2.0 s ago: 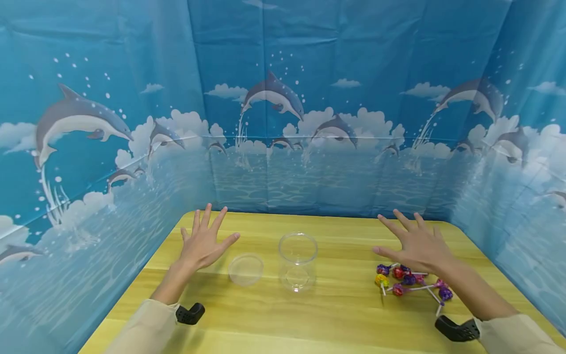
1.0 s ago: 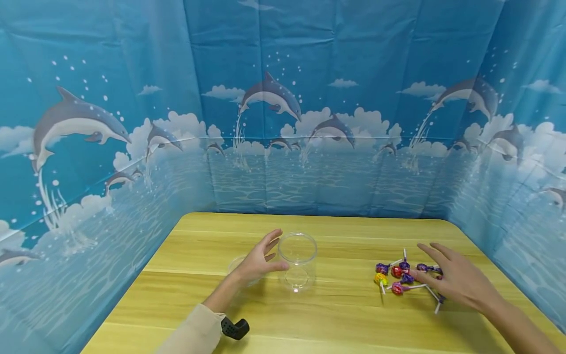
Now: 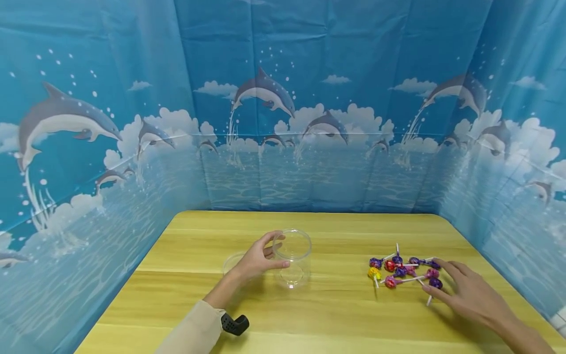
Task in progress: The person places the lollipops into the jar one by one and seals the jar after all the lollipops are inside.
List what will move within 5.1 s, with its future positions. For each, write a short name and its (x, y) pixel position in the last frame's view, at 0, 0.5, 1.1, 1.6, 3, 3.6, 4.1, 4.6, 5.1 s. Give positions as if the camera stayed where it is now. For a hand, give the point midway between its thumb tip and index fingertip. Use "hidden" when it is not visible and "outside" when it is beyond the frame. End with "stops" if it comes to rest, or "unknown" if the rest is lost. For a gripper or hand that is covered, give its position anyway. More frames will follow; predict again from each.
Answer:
purple lollipop: (435, 283) (435, 283) (437, 278) (432, 271) (384, 236) (367, 232) (355, 231) (335, 232) (310, 232)
right hand: (439, 272) (448, 301) (460, 298) (456, 287) (407, 242) (390, 236) (378, 234) (358, 235) (334, 233)

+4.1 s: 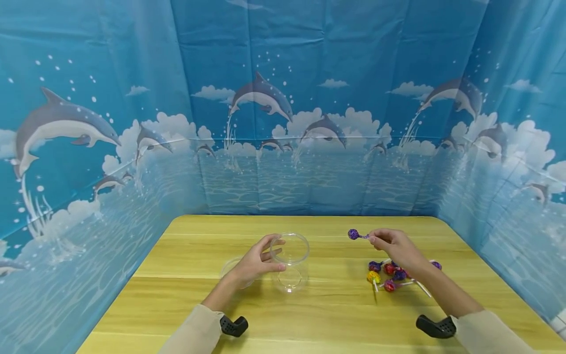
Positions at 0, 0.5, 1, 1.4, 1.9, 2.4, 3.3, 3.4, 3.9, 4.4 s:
purple lollipop: (354, 234) (333, 235) (308, 236) (294, 242) (286, 249) (284, 259) (301, 269) stops
right hand: (377, 237) (356, 238) (333, 237) (316, 240) (307, 243) (301, 247) (307, 245) (309, 244) (326, 241) (348, 242)

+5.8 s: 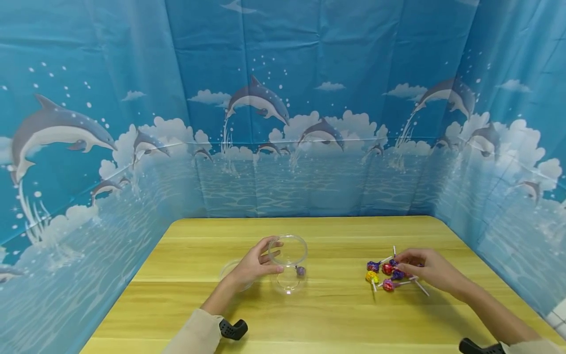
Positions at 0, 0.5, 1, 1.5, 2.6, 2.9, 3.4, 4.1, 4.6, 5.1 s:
pink lollipop with white stick: (406, 273) (406, 273) (406, 273) (406, 270) (373, 242) (364, 237) (343, 231) (305, 233) (287, 245) (280, 252)
right hand: (404, 264) (426, 280) (430, 288) (432, 286) (400, 251) (391, 244) (370, 236) (331, 234) (312, 241) (304, 245)

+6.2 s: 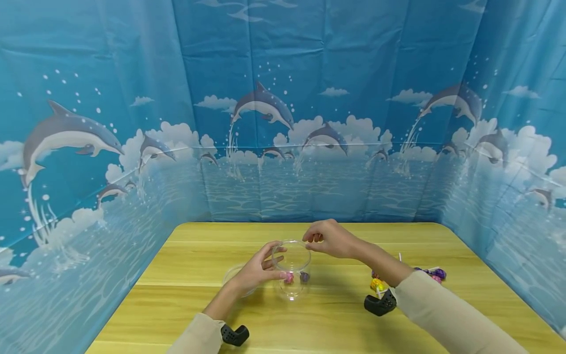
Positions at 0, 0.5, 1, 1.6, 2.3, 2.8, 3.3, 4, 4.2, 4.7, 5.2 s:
pink lollipop with pink stick: (436, 279) (436, 279) (436, 279) (436, 279) hidden hidden hidden (424, 278) (423, 277) (425, 270) (413, 257)
right hand: (313, 245) (332, 244) (351, 247) (380, 255) (416, 272) (429, 286) (430, 292) (445, 295) (446, 291) (452, 279) (438, 266)

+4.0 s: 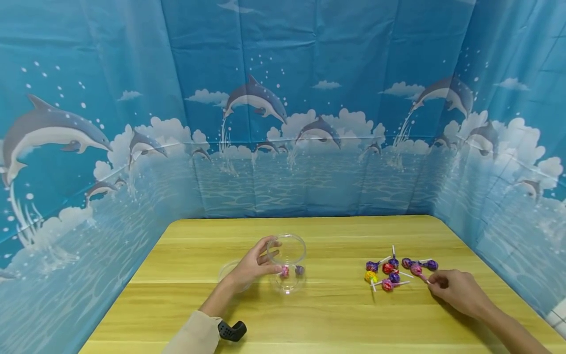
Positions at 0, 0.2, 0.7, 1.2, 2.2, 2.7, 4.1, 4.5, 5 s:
pink lollipop with pink stick: (417, 269) (416, 269) (417, 263) (406, 250) (351, 232) (333, 230) (278, 248) (288, 277) (288, 277)
right hand: (437, 286) (437, 282) (443, 270) (430, 258) (375, 235) (357, 232) (299, 244) (294, 243) (299, 240)

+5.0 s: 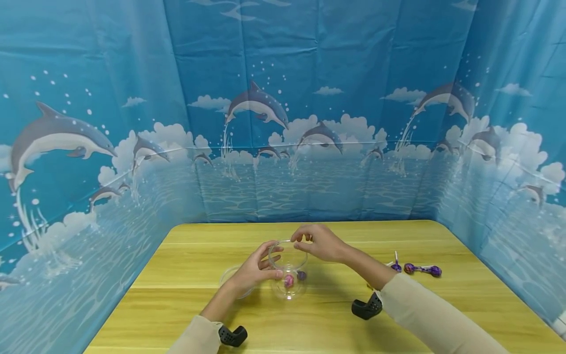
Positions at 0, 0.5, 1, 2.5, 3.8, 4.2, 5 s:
red lollipop: (391, 274) (391, 274) (391, 274) (391, 274) (394, 273) (383, 258) (347, 240)
right hand: (301, 245) (316, 241) (341, 240) (401, 261) (417, 275) (406, 261) (370, 240)

